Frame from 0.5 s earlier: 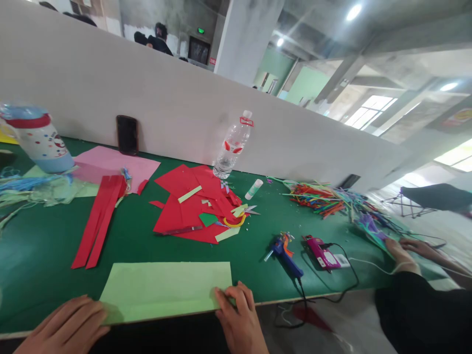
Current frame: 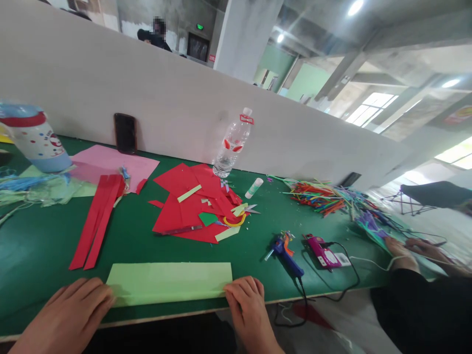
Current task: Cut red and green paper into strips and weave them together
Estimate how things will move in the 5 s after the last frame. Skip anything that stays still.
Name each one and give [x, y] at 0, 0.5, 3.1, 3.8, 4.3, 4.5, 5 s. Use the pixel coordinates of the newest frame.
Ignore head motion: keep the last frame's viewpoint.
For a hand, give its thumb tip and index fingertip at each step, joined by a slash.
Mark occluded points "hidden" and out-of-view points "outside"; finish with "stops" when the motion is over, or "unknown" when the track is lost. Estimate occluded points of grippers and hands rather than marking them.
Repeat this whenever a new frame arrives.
light green folded paper sheet: [170, 283] [172, 281] [100, 224] [100, 239] [78, 276] [122, 295] [140, 289]
right hand: [231, 290]/[224, 295] [230, 285]/[226, 283] unknown

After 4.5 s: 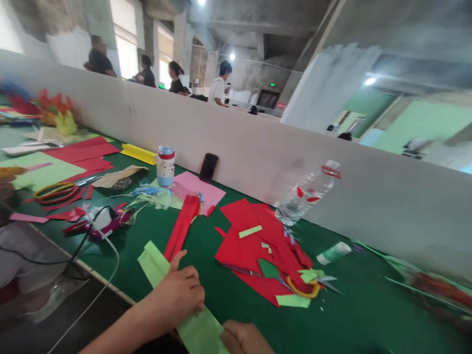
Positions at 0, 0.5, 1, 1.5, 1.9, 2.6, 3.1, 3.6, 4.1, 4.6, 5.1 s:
light green folded paper sheet: [190, 315] [203, 318] [198, 286] [199, 284] [213, 319] [210, 323] [212, 324] [211, 322] [210, 322] [218, 324] [217, 328]
left hand: [210, 296]/[198, 301] [177, 256]/[176, 262] [211, 346]/[224, 323] [208, 346]/[224, 319] [184, 275]/[201, 270] [187, 284]/[196, 289] [173, 298]/[194, 294] [168, 308]/[192, 296] [168, 307]/[192, 292] stops

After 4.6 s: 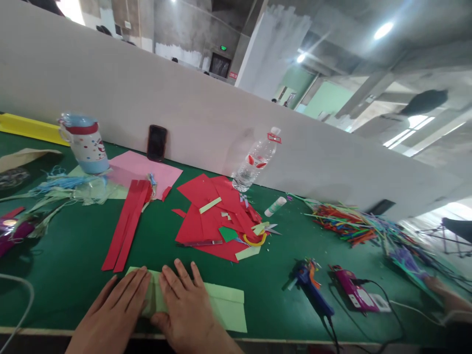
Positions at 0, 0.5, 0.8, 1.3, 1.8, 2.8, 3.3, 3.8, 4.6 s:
light green folded paper sheet: [184, 298] [184, 301] [187, 301] [181, 301] [176, 300] hidden hidden [203, 290] [166, 264]
left hand: [126, 310]/[151, 282] [124, 308]/[154, 278] [132, 310]/[165, 285] [138, 312]/[175, 290] [144, 309]/[172, 290] unknown
right hand: [152, 317]/[158, 276] [225, 294]/[221, 284] [234, 297]/[228, 288] [256, 292]/[243, 279] [168, 323]/[178, 287] unknown

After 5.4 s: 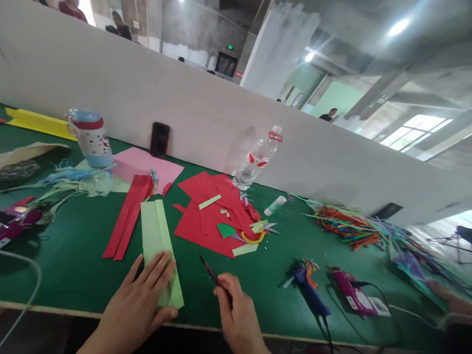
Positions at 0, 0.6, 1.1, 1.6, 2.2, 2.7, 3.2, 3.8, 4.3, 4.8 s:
magenta craft knife: [211, 272] [202, 299] [193, 324] [194, 320] [192, 316] [191, 313] [191, 310] [192, 305] [191, 300] [191, 294]
left hand: [175, 303]/[180, 262] [171, 294]/[180, 263] [172, 296]/[180, 264] [174, 300]/[180, 265] [174, 302]/[180, 266] [174, 303]/[178, 265] stops

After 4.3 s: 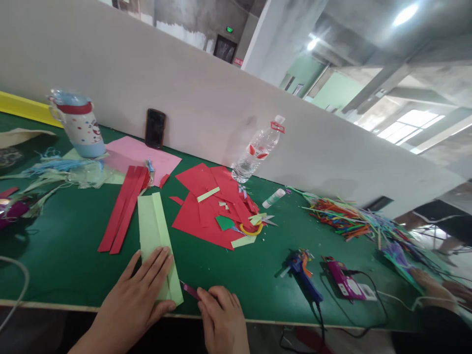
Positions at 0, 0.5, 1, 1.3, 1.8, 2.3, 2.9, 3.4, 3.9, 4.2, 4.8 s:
light green folded paper sheet: [157, 245] [157, 245] [157, 245] [158, 255] [159, 258] [159, 258] [158, 258] [159, 258] [159, 258] [159, 258] [157, 269]
magenta craft knife: [191, 291] [191, 285] [189, 281] [189, 288] [189, 289] [189, 286] [186, 283] [185, 280] [184, 275] [185, 273] [186, 282]
left hand: [173, 297]/[175, 259] [172, 298]/[175, 259] [174, 298]/[176, 259] [171, 300]/[176, 265] [171, 290]/[174, 256] [170, 291]/[175, 255] [171, 293]/[175, 255] [172, 292]/[174, 255] [171, 292]/[174, 255] [171, 293]/[174, 256] [166, 285]/[169, 254]
right hand: [205, 302]/[197, 290] [207, 294]/[197, 284] [205, 288]/[195, 279] [206, 294]/[195, 287] [204, 296]/[194, 287] [204, 293]/[195, 284] [200, 289]/[192, 280] [198, 285]/[190, 277] [196, 280]/[189, 272] [198, 280]/[191, 271] [200, 288]/[191, 280]

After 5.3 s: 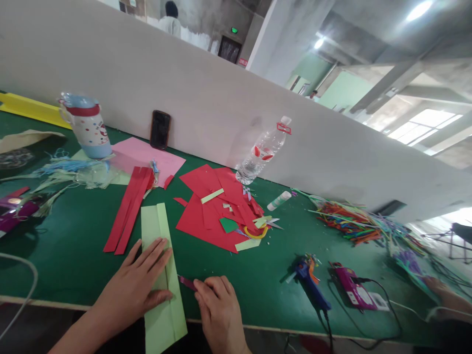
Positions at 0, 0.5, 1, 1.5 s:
magenta craft knife: [189, 284] [188, 281] [184, 277] [184, 273]
right hand: [202, 289]/[193, 281] [201, 287]/[193, 279] [197, 282]/[189, 275] [196, 278]/[189, 272]

